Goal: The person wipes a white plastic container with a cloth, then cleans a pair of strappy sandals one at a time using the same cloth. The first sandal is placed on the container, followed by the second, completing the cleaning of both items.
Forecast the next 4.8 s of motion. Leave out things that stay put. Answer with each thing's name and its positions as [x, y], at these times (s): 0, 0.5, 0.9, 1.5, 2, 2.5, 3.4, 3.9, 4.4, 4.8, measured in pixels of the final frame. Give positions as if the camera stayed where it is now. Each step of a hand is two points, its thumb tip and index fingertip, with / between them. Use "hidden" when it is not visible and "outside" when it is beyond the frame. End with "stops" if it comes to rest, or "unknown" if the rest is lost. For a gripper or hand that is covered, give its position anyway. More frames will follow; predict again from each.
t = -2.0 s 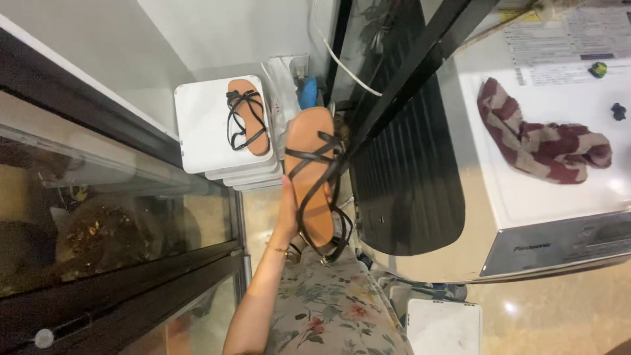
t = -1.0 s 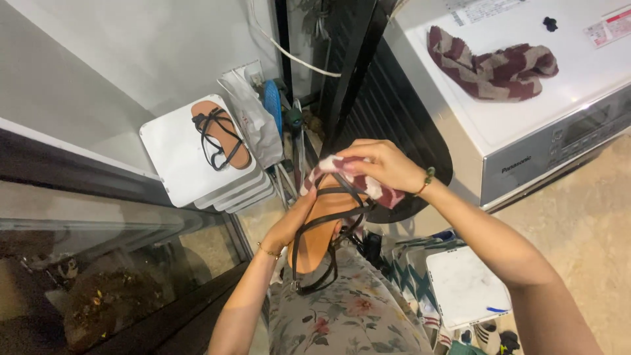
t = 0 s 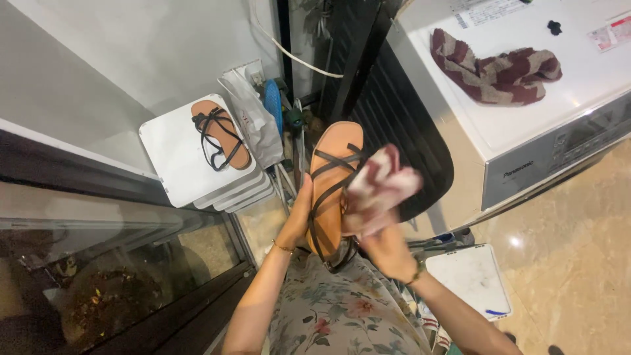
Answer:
tan sandal with black straps: [332, 189] [337, 183] [341, 183] [335, 178] [324, 177] [337, 190] [348, 192] [324, 165] [316, 159] [314, 157]
maroon and white zigzag cloth: [380, 190] [354, 183] [356, 198] [352, 182] [386, 200] [386, 150] [391, 154] [380, 184] [337, 170] [324, 187]
left hand: [317, 159]/[323, 166] [318, 177]/[337, 179] [322, 175]/[341, 181] [319, 185]/[337, 179] [306, 154]/[329, 163] [324, 170]/[328, 178] [332, 162]/[336, 170] [290, 155]/[338, 165] [300, 165]/[315, 162] [293, 145]/[305, 156]
right hand: [360, 232]/[361, 232] [339, 201]/[338, 202] [342, 218]/[347, 223] [338, 200]/[342, 204] [367, 224]/[351, 209] [369, 174]/[389, 139] [379, 168]/[391, 141] [391, 205]/[387, 192] [342, 198]/[325, 189] [338, 208]/[320, 201]

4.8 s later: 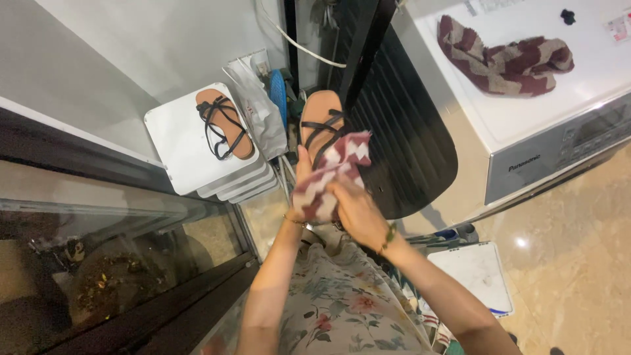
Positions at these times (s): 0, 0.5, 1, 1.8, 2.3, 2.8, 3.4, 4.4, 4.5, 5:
tan sandal with black straps: [320, 148] [317, 136] [333, 153] [325, 156] [347, 164] [336, 162] [333, 182] [351, 196] [339, 192] [283, 183]
maroon and white zigzag cloth: [330, 177] [326, 183] [340, 162] [409, 165] [358, 184] [359, 186] [360, 150] [382, 170] [374, 173] [374, 226]
left hand: [300, 135]/[311, 147] [297, 141]/[320, 147] [320, 168]/[322, 158] [294, 143]/[331, 157] [331, 162]/[352, 171] [327, 179]/[341, 179] [322, 164]/[328, 172] [324, 199]/[331, 190] [312, 188]/[322, 174] [257, 195]/[280, 179]
right hand: [343, 199]/[326, 191] [342, 199]/[325, 188] [342, 176]/[327, 165] [419, 183]/[422, 169] [353, 197]/[342, 186] [351, 206]/[346, 194] [373, 170]/[365, 162] [380, 136]/[374, 134] [373, 148]/[370, 140] [345, 203]/[342, 205]

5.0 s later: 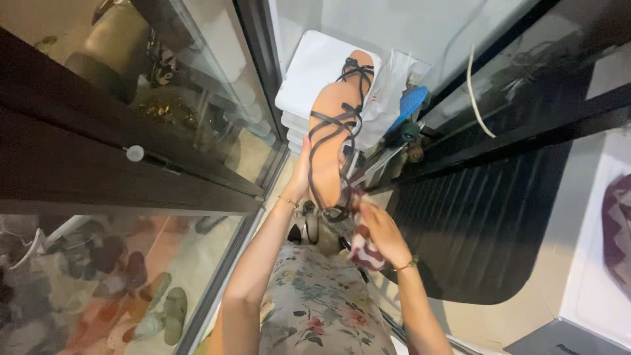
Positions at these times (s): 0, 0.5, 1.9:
tan sandal with black straps: [330, 146] [310, 117] [302, 62]
maroon and white zigzag cloth: [364, 242] [327, 149] [304, 136]
left hand: [303, 136]/[328, 142] [294, 103]/[319, 115] [281, 83]/[284, 76]
right hand: [362, 204]/[355, 205] [297, 182]/[306, 167] [307, 117]/[315, 115]

